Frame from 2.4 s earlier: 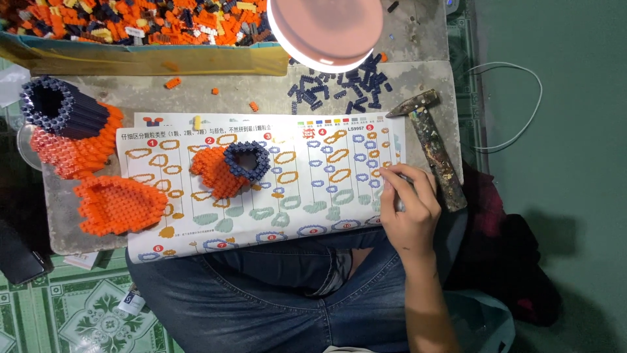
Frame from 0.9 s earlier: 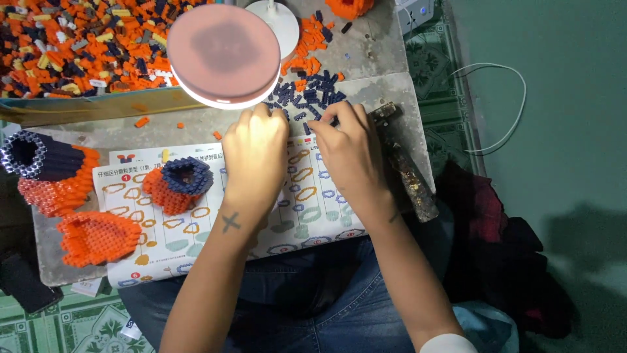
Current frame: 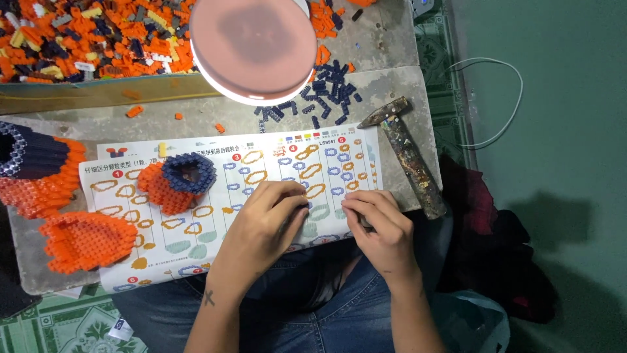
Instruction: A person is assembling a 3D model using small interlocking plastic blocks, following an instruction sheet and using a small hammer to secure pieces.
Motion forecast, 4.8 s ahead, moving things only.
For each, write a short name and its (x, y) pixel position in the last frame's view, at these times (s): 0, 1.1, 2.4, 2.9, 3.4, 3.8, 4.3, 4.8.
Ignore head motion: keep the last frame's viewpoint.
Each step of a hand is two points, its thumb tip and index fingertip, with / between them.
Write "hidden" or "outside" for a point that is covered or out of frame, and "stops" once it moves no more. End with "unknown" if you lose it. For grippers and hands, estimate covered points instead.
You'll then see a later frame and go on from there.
left hand: (305, 210)/(310, 201) (307, 211)/(312, 204) (301, 217)/(310, 202) (304, 218)/(311, 203) (306, 219)/(315, 201) (303, 221)/(312, 205) (312, 221)/(310, 204) (316, 219)/(313, 205)
right hand: (345, 202)/(342, 202) (322, 209)/(316, 208) (325, 218)/(322, 202) (325, 225)/(318, 210) (326, 226)/(319, 208) (381, 113)/(376, 99) (373, 158)/(371, 143) (362, 214)/(360, 193)

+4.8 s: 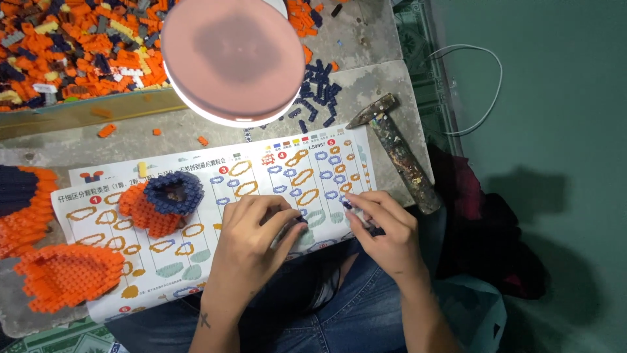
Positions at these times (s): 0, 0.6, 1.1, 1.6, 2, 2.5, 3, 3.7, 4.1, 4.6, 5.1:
small navy block: (347, 205) (347, 205) (347, 205) (315, 210) (309, 213) (308, 214) (310, 214) (310, 215) (304, 212) stops
small navy block: hidden hidden hidden hidden hidden hidden hidden (329, 122) (329, 122) (331, 120) (316, 187)
left hand: (303, 229)/(299, 216) (297, 233)/(303, 217) (308, 237)/(308, 221) (304, 243)/(305, 227) (303, 240)/(306, 225) (303, 239)/(306, 224) (305, 239)/(306, 225) (307, 242)/(304, 227) (313, 240)/(304, 220) (310, 229)/(304, 215) (306, 230)/(306, 213)
right hand: (350, 218)/(347, 198) (351, 213)/(350, 202) (351, 212)/(350, 204) (325, 218)/(320, 206) (321, 221)/(317, 210) (320, 222)/(314, 211) (324, 221)/(315, 207) (331, 239)/(326, 227) (340, 234)/(331, 223) (340, 119)/(333, 116) (326, 184)/(314, 183)

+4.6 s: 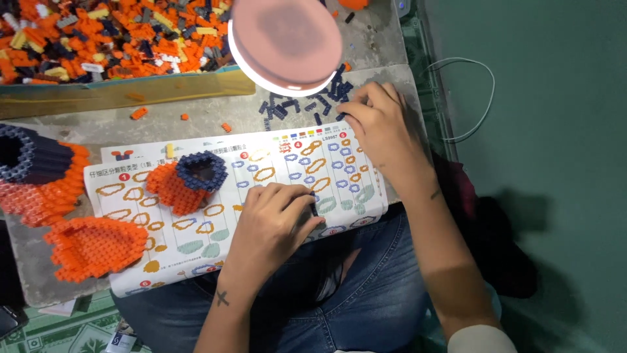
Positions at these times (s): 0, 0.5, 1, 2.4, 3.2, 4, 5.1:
small navy block: (312, 197) (313, 195) (314, 196) (314, 193) hidden (305, 192) (303, 206)
small navy block: (341, 116) (326, 176) (315, 190) (318, 187) (316, 186) (307, 187) (306, 197)
left hand: (319, 215)/(313, 202) (315, 216)/(316, 200) (317, 216)/(317, 202) (316, 216)/(317, 199) (318, 216)/(318, 193) (315, 223)/(311, 194) (142, 94)/(147, 75)
right hand: (348, 116)/(342, 113) (334, 174)/(324, 172) (323, 187)/(316, 189) (362, 183)/(353, 179) (341, 147)/(338, 143) (307, 99)/(298, 78) (325, 161)/(317, 158)

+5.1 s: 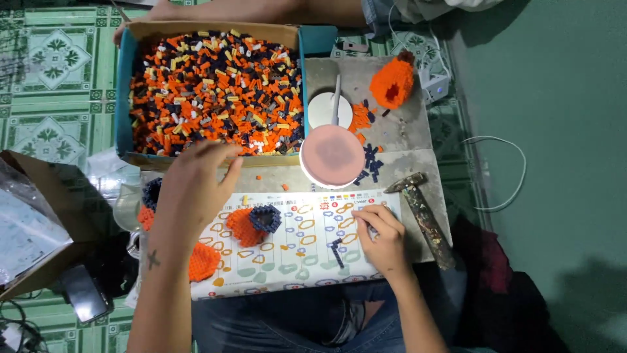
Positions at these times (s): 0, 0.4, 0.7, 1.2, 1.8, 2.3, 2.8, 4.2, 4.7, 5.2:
handful of mixed blocks: hidden hidden hidden hidden hidden hidden hidden (231, 69) (231, 85) (230, 89)
left hand: (237, 162)/(242, 151) (250, 147)/(238, 114) (228, 146)/(227, 107) (217, 131)/(218, 130) (222, 141)/(223, 134) (218, 140)/(224, 120) (231, 127)/(238, 124) (239, 60)/(244, 68) (217, 50)/(233, 60) (208, 48)/(232, 61)

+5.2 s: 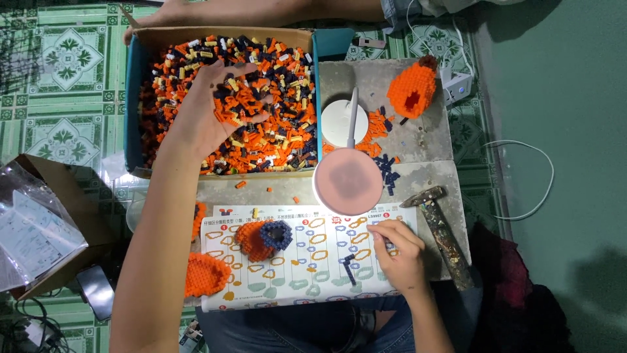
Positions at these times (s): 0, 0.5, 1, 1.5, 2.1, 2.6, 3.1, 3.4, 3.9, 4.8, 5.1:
handful of mixed blocks: (240, 101) (241, 103) (236, 105) (236, 107) (237, 102) (235, 106) (233, 106) (221, 110) hidden hidden hidden
left hand: (216, 62)/(241, 72) (226, 93)/(247, 71) (215, 75)/(224, 64) (200, 71)/(244, 63) (208, 71)/(253, 64) (211, 95)/(252, 67) (204, 89)/(246, 59) (201, 82)/(225, 51) (219, 73)/(196, 49) (221, 58)/(243, 68) (221, 64)/(253, 82)
right hand: (377, 236)/(370, 228) (375, 237)/(368, 227) (358, 235)/(353, 221) (259, 142)/(258, 131) (253, 126)/(247, 113) (257, 124)/(253, 115) (263, 126)/(255, 108) (271, 124)/(260, 102) (261, 129)/(266, 100) (270, 128)/(273, 102) (274, 129)/(277, 104)

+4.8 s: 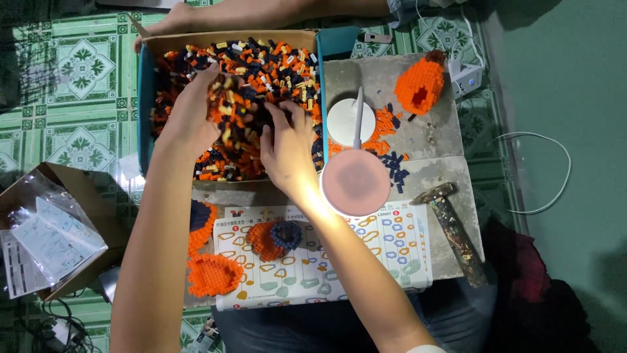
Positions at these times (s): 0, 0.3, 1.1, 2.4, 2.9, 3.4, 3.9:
pink round desk lamp: (355, 182) (355, 182) (355, 182) (355, 182) (317, 77) (308, 92) (306, 86)
left hand: (213, 66)/(236, 74) (212, 72)/(246, 88) (221, 76)/(255, 82) (320, 214)/(366, 172) (291, 51)/(331, 29) (238, 117)/(241, 69) (250, 140)/(250, 132)
right hand: (267, 132)/(268, 106) (270, 133)/(272, 107) (260, 137)/(263, 105) (380, 130)/(379, 118) (340, 141)/(359, 109) (341, 138)/(361, 106) (327, 152)/(327, 133)

